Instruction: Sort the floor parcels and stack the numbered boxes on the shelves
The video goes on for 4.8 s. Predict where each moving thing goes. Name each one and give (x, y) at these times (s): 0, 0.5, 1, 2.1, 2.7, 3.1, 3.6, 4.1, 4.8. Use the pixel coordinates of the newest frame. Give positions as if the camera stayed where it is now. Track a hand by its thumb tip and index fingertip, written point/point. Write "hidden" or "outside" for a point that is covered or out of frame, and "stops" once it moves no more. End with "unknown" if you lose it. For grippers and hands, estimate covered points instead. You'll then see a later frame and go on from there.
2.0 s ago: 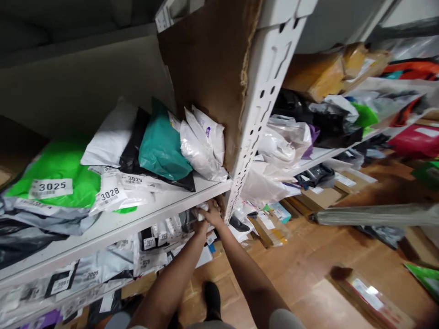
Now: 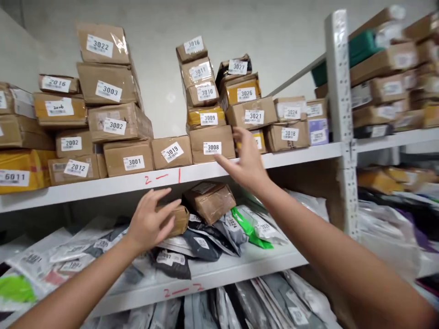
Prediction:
stack of four boxes 3009, 3010, 3011, 3016: (200, 85) (193, 90) (184, 86) (157, 87) stops
brown cardboard box 3021: (252, 113) (252, 113) (252, 113) (252, 113) (245, 113) (254, 112) (251, 96) (218, 105) (199, 115)
yellow box 3026 with black-wrapped box 3027: (239, 81) (239, 81) (239, 81) (239, 81) (237, 79) (237, 77) (241, 45) (203, 57) (197, 65)
yellow-taped box 3015: (254, 142) (254, 142) (254, 142) (254, 142) (254, 142) (250, 143) (250, 137) (279, 124) (293, 110)
left hand: (170, 215)/(180, 203) (136, 211)/(148, 201) (123, 181)/(132, 170) (140, 184)/(147, 174) (230, 141)/(233, 109) (255, 128)/(255, 100) (255, 118)/(258, 83) (217, 118)/(218, 89) (229, 82)/(191, 53)
right hand: (216, 153)/(232, 126) (186, 126)/(212, 87) (170, 120)/(194, 79) (158, 122)/(186, 89) (247, 115)/(273, 85) (254, 144)/(270, 122) (252, 140)/(275, 112) (308, 110)/(320, 86) (334, 100)/(332, 84)

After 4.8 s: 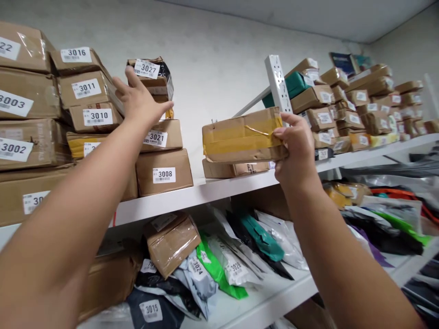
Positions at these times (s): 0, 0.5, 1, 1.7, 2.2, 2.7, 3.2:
yellow box 3026 with black-wrapped box 3027: (152, 87) (158, 93) (152, 65) (142, 63) (160, 67) (187, 74) (187, 74)
yellow-taped box 3015: (244, 137) (223, 115) (203, 93) (149, 103) (159, 105) (186, 103) (186, 103)
pair of brown boxes 3018 and 3024: (237, 168) (237, 168) (237, 168) (237, 168) (237, 168) (237, 168) (252, 146)
left hand: (174, 105)/(126, 71) (179, 109)/(137, 78) (169, 77)/(121, 29) (162, 86)/(116, 39) unknown

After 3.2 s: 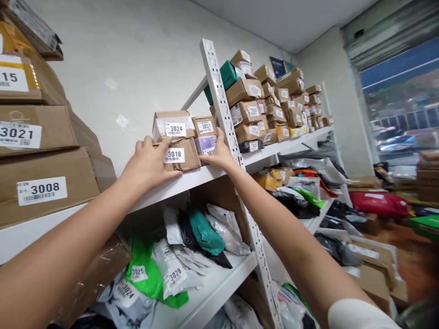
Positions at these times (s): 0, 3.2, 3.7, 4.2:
pair of brown boxes 3018 and 3024: (175, 143) (137, 155) stops
purple box 3029 with brown box 3031: (206, 138) (115, 76) stops
left hand: (182, 171)/(171, 139) (136, 81)/(114, 31) (115, 74)/(108, 27) (124, 98)/(71, 63)
right hand: (198, 158)/(217, 126) (110, 101)/(117, 106) unknown

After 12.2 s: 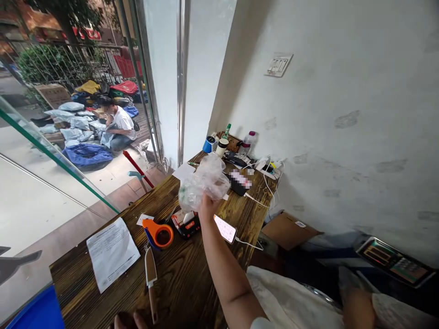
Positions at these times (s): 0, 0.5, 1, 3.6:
clear plastic bag: (204, 183) (173, 195) (168, 197) (168, 197)
right hand: (203, 188)/(207, 181) (161, 203)/(163, 207) (217, 233)/(229, 214) (225, 237)/(225, 230)

